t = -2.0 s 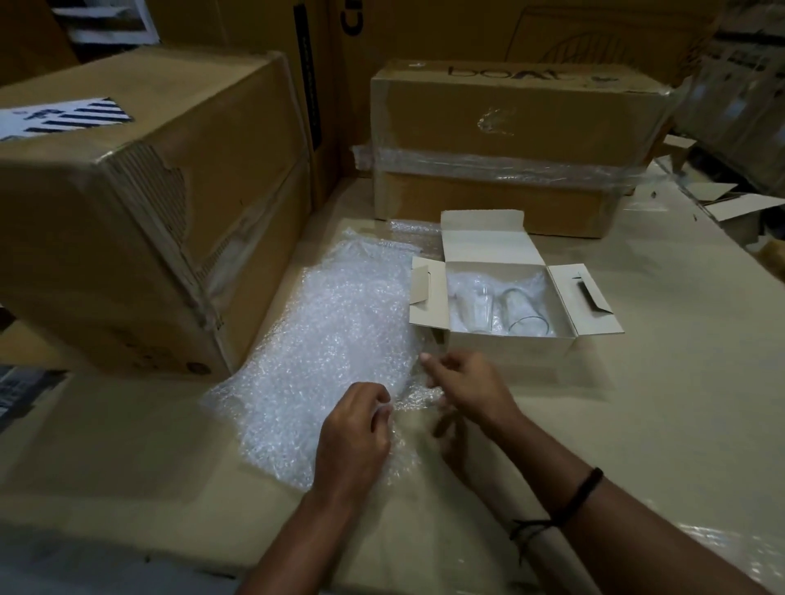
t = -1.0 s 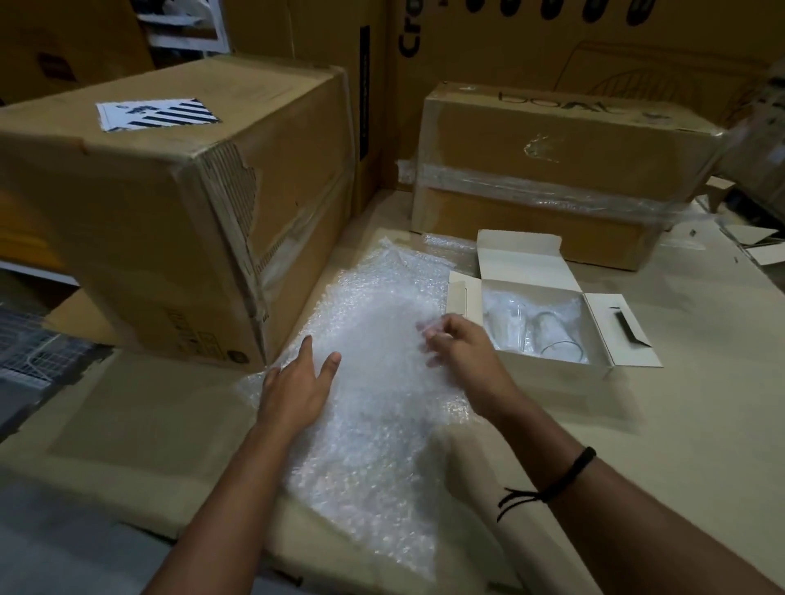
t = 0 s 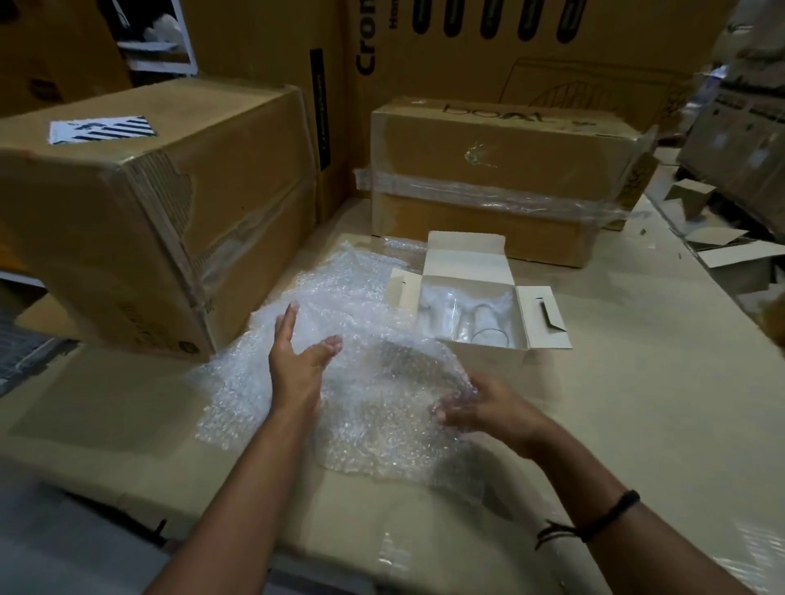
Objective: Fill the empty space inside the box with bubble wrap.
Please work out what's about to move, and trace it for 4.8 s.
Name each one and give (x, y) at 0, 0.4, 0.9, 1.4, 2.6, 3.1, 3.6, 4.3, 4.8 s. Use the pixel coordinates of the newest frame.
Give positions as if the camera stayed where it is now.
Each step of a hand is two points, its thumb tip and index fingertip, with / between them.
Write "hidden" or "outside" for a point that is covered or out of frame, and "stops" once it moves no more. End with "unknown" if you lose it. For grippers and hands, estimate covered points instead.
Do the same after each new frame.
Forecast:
bubble wrap sheet: (386, 395) (477, 417) (489, 455) (470, 448) (498, 463) (553, 466) (541, 475) (568, 456) (550, 463)
left hand: (337, 348)/(296, 299) (390, 421)/(394, 417) (372, 452)/(362, 443) (338, 410)/(332, 415) (454, 492)/(456, 445) (507, 519)/(495, 462) (478, 465)/(459, 461) (560, 543)/(543, 490) (522, 478)/(492, 463)
right hand: (438, 416)/(437, 390) (551, 400)/(532, 376) (511, 418)/(514, 382) (507, 481)/(508, 417) (456, 397)/(464, 381) (616, 424)/(631, 408) (543, 433)/(550, 407) (595, 425)/(608, 393) (599, 439)/(563, 411)

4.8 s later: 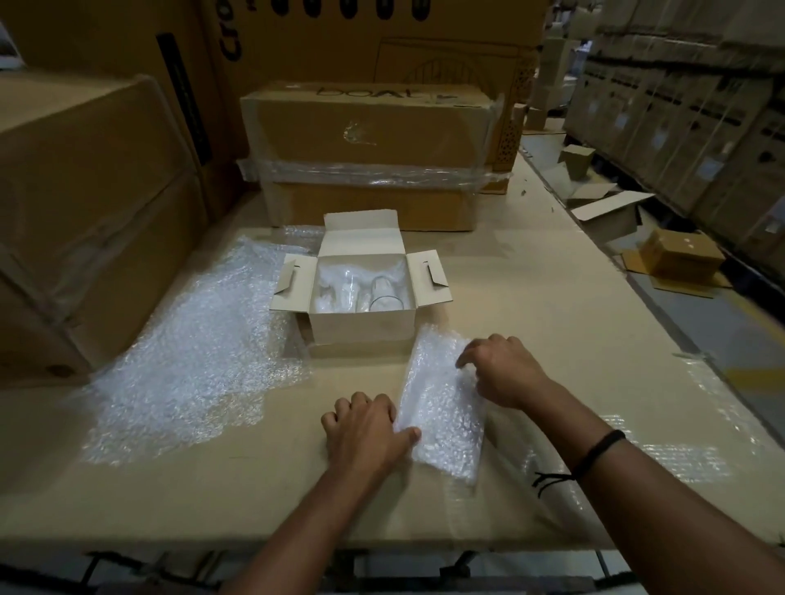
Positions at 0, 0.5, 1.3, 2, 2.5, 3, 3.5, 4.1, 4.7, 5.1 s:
bubble wrap sheet: (442, 402) (365, 355) (367, 388) (367, 267) (365, 282) (368, 282) (365, 285) (360, 287) stops
left hand: (417, 420)/(391, 415) (312, 391)/(324, 381) (333, 410)/(332, 377) (329, 306)/(337, 281) (362, 299)/(356, 313) (362, 298)/(366, 292) (368, 295)/(364, 310) (372, 293)/(352, 327) stops
right hand: (480, 373)/(452, 356) (423, 358)/(411, 348) (422, 393)/(399, 358) (402, 239)/(382, 237) (377, 258)/(367, 257) (389, 261)/(379, 256) (387, 262)/(358, 260) (385, 276)/(359, 287) (385, 269)/(361, 267) (390, 281)/(369, 273)

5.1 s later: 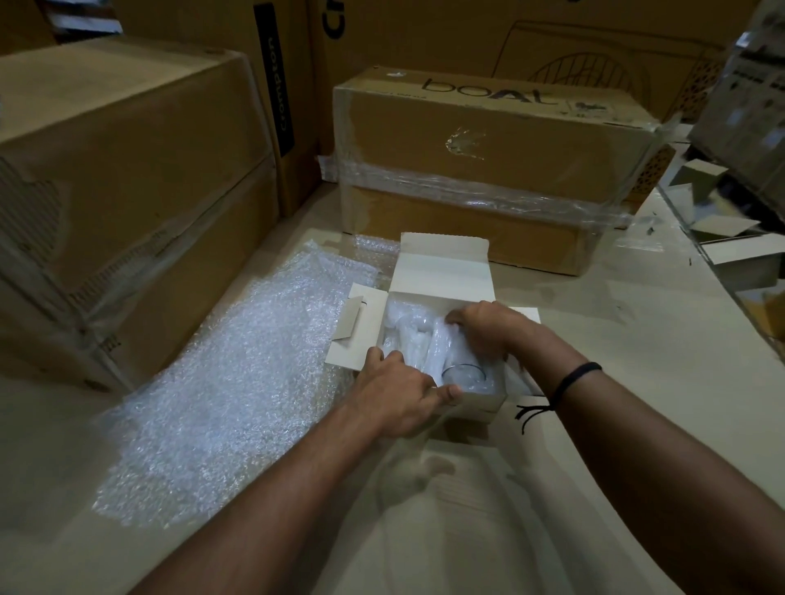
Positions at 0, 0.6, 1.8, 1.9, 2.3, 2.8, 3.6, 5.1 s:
left hand: (461, 383)/(422, 405) (456, 382)/(430, 399) (466, 388)/(424, 380) (471, 394)/(421, 386) (451, 393)/(400, 394) (446, 398)/(419, 372) (451, 407)/(418, 386) (272, 437)/(277, 435)
right hand: (471, 338)/(446, 319) (474, 323)/(441, 321) (464, 330)/(435, 324) (467, 326)/(435, 320) (476, 339)/(446, 323) (471, 341)/(433, 325) (472, 332)/(428, 333) (348, 455)/(340, 433)

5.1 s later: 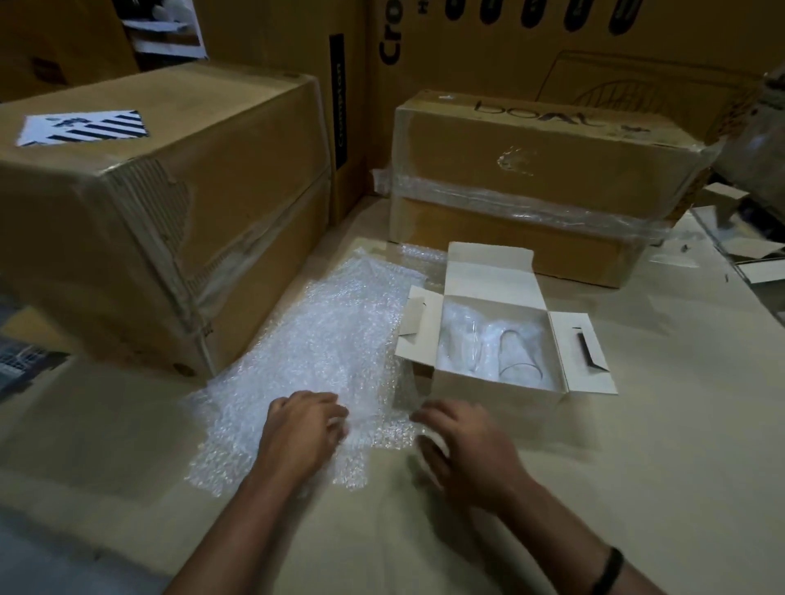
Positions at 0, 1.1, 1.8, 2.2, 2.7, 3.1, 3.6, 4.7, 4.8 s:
bubble wrap sheet: (313, 374) (371, 471) (492, 488) (493, 471) (536, 500) (544, 520) (516, 534) (503, 523) (492, 514)
left hand: (343, 423)/(347, 422) (366, 458)/(364, 432) (420, 406)/(431, 400) (400, 358)/(411, 351) (424, 440)/(418, 427) (429, 441)/(424, 437) (416, 459)/(431, 434) (437, 487)/(449, 497) (419, 465)/(424, 456)
right hand: (424, 439)/(412, 420) (433, 389)/(419, 364) (571, 438)/(546, 411) (575, 509)/(543, 454) (628, 500)/(610, 495) (621, 511)/(625, 511) (551, 503)/(540, 491) (554, 465)/(554, 405) (550, 472)/(537, 422)

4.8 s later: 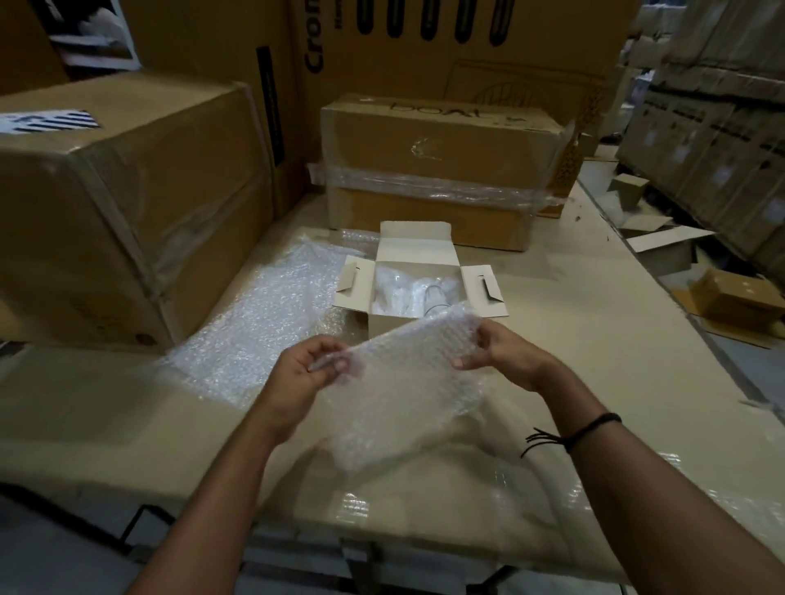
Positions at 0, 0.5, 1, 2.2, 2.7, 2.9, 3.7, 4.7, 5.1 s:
bubble wrap sheet: (402, 386) (383, 375) (383, 381) (444, 284) (466, 274) (462, 282) (460, 293) (451, 296) (452, 296)
left hand: (349, 366)/(350, 355) (332, 386)/(329, 367) (306, 340)/(330, 354) (396, 321)/(403, 299) (438, 311)/(457, 298) (454, 309)/(462, 310) (467, 301)/(462, 315) (464, 315)/(444, 319) (469, 318)/(450, 311)
right hand: (451, 365)/(443, 335) (438, 361)/(429, 340) (461, 370)/(438, 369) (488, 275)/(489, 262) (458, 249)/(477, 224) (462, 267)/(455, 234) (456, 279)/(438, 269) (474, 288)/(457, 293) (467, 281)/(446, 276)

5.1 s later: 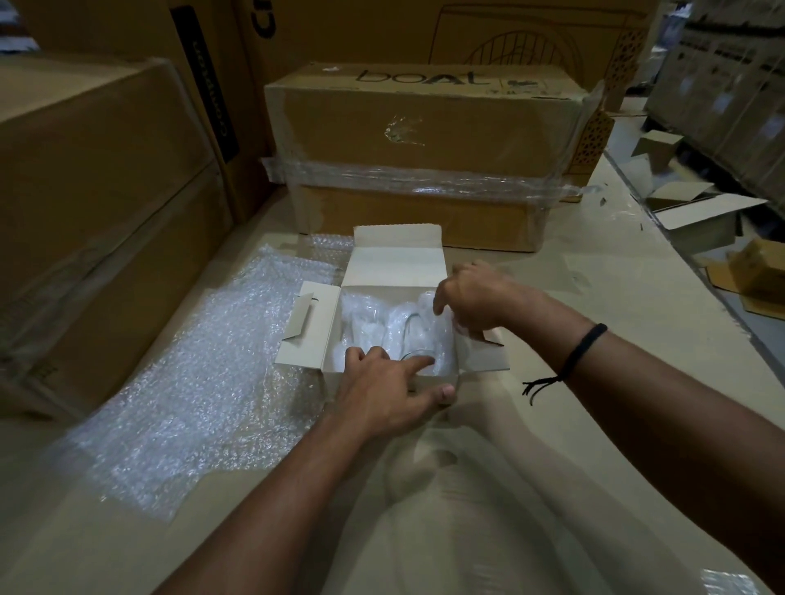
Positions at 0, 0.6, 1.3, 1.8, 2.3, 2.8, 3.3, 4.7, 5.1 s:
left hand: (453, 382)/(432, 357) (479, 383)/(445, 360) (469, 380)/(450, 350) (462, 389)/(454, 359) (475, 381)/(456, 374) (482, 379)/(448, 386) (458, 388)/(433, 372) (216, 428)/(214, 399) (158, 373)/(163, 378)
right hand: (456, 314)/(429, 305) (441, 313)/(436, 318) (442, 331)/(438, 324) (458, 335)/(454, 342) (463, 322)/(456, 327) (450, 316)/(443, 315) (471, 337)/(462, 345) (261, 409)/(276, 378) (216, 471)/(258, 400)

